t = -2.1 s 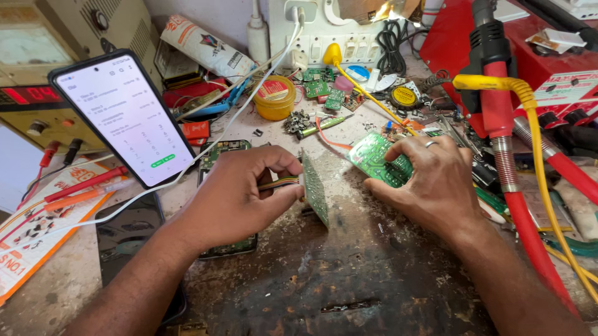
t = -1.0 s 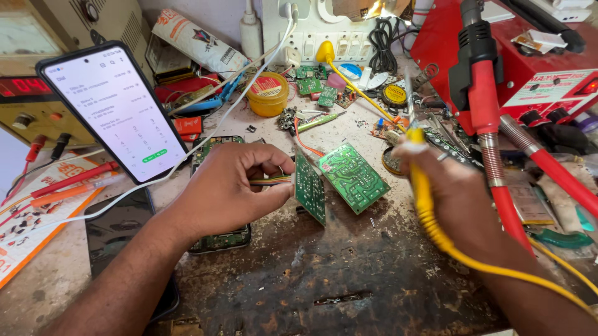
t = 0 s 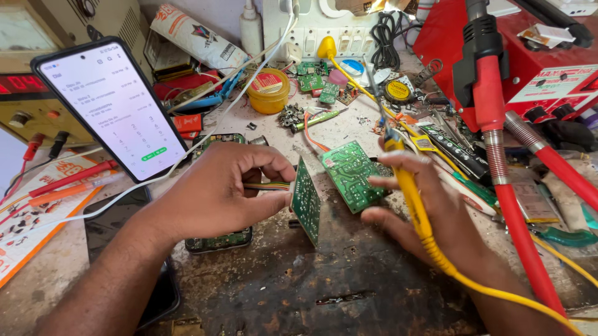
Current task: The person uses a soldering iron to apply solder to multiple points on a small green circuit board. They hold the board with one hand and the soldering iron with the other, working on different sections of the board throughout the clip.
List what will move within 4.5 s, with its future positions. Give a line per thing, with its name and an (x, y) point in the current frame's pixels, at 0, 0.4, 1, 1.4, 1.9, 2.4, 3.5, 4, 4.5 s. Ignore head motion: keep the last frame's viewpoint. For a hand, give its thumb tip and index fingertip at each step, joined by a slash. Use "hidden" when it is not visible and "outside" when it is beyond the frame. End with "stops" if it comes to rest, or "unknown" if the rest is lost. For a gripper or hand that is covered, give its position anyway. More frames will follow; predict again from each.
dark green circuit board with ribbon wires: (306, 201) (305, 202) (300, 194) (309, 193) (318, 195) (318, 185) (309, 193) (325, 161) (337, 157)
light green circuit board: (355, 175) (350, 174) (347, 164) stops
yellow soldering iron: (397, 161) (390, 134) (468, 145) (493, 162) (492, 162) (492, 162) (495, 183) (447, 204) (464, 208)
small round metal solder tin: (377, 166) (374, 162) (378, 154) stops
left hand: (284, 202)/(286, 184) (286, 200)/(288, 182) (283, 194)/(283, 178) (296, 198)/(292, 182) (297, 201)/(298, 185) (293, 197)/(298, 179) (281, 193)/(287, 179) (310, 178)/(305, 165) (310, 178)/(307, 161)
right hand: (374, 211)/(396, 161) (392, 174)/(384, 132) (447, 144)/(458, 108) (481, 157)/(486, 158) (466, 151)/(478, 155) (472, 148)/(479, 156) (543, 189)/(512, 190) (479, 203)/(460, 197) (503, 200)/(473, 209)

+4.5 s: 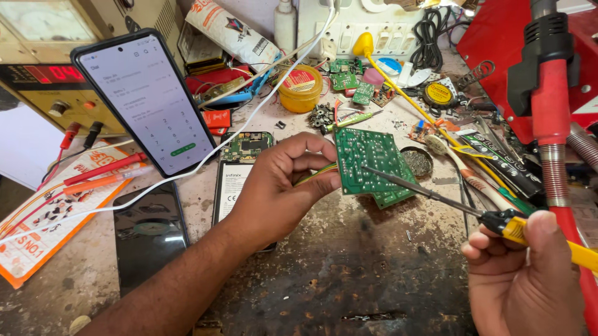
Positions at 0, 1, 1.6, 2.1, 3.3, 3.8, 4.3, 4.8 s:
dark green circuit board with ribbon wires: (368, 161) (378, 165) (377, 166) (376, 168) (360, 177) (363, 185) stops
yellow soldering iron: (505, 225) (490, 216) (489, 216) (487, 219) (479, 225) (482, 232) stops
left hand: (337, 181)/(336, 164) (342, 186)/(343, 167) (343, 188)/(346, 168) (343, 193)/(348, 168) (343, 198)/(340, 182) (344, 207)/(343, 185) stops
right hand: (552, 220)/(514, 226) (526, 207)/(501, 215) (525, 206)/(493, 210) (521, 208)/(492, 213) (507, 215)/(488, 216) (515, 222)/(490, 226) stops

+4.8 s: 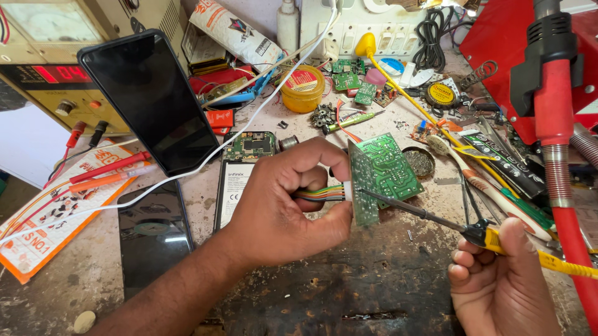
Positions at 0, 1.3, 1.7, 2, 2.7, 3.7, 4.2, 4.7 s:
yellow soldering iron: (486, 236) (485, 237) (485, 236) (481, 237) (482, 237) (484, 232) (477, 253) (463, 267)
left hand: (344, 210)/(342, 182) (344, 215)/(344, 187) (346, 216)/(347, 187) (342, 209)/(342, 184) (344, 213)/(341, 188) (340, 194)/(340, 175) (325, 183)/(335, 171) (325, 180)/(336, 167)
right hand: (520, 227)/(490, 230) (519, 227)/(487, 231) (518, 226)/(485, 231) (509, 226)/(480, 235) (516, 227)/(485, 230) (520, 232)/(496, 226) (505, 261)/(499, 248) (478, 282)/(488, 261)

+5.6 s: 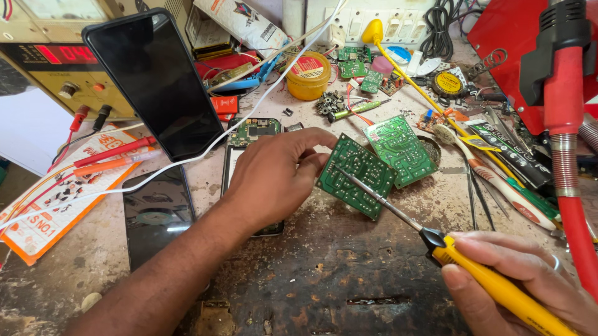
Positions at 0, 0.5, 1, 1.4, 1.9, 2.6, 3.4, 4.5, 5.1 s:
yellow soldering iron: (448, 253) (455, 240) (467, 234) (468, 236) (540, 207) (531, 186) (469, 243) stops
right hand: (452, 262)/(467, 243) (463, 253)/(484, 233) (487, 246)/(512, 229) (486, 243)/(503, 227) (556, 211)/(552, 205) (522, 184)/(540, 191) (495, 256)/(515, 256) (485, 257)/(500, 242) (487, 249)/(509, 245)

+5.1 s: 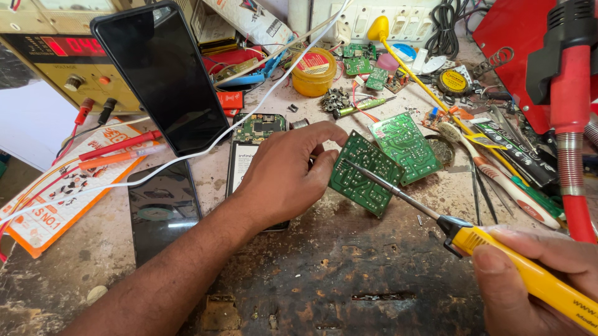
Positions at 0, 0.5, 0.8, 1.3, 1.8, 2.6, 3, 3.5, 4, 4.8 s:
yellow soldering iron: (469, 240) (466, 243) (465, 245) (463, 248) (462, 245) (463, 242) (466, 242) (461, 247) stops
right hand: (490, 247)/(512, 243) (486, 253)/(501, 239) (488, 254)/(501, 241) (486, 260)/(499, 253) (487, 256)/(499, 244) (482, 253)/(495, 237) (494, 254)/(509, 247) (481, 254)/(502, 243) (486, 256)/(507, 249) (481, 259)/(499, 254)

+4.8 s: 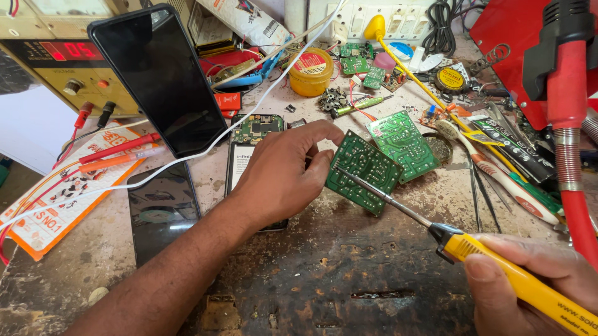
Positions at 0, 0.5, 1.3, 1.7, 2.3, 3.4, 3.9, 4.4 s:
right hand: (481, 256)/(499, 251) (485, 260)/(504, 253) (480, 258)/(498, 257) (475, 260)/(483, 254) (476, 260)/(484, 254) (472, 263)/(480, 254) (476, 260)/(490, 253) (481, 254)/(492, 236)

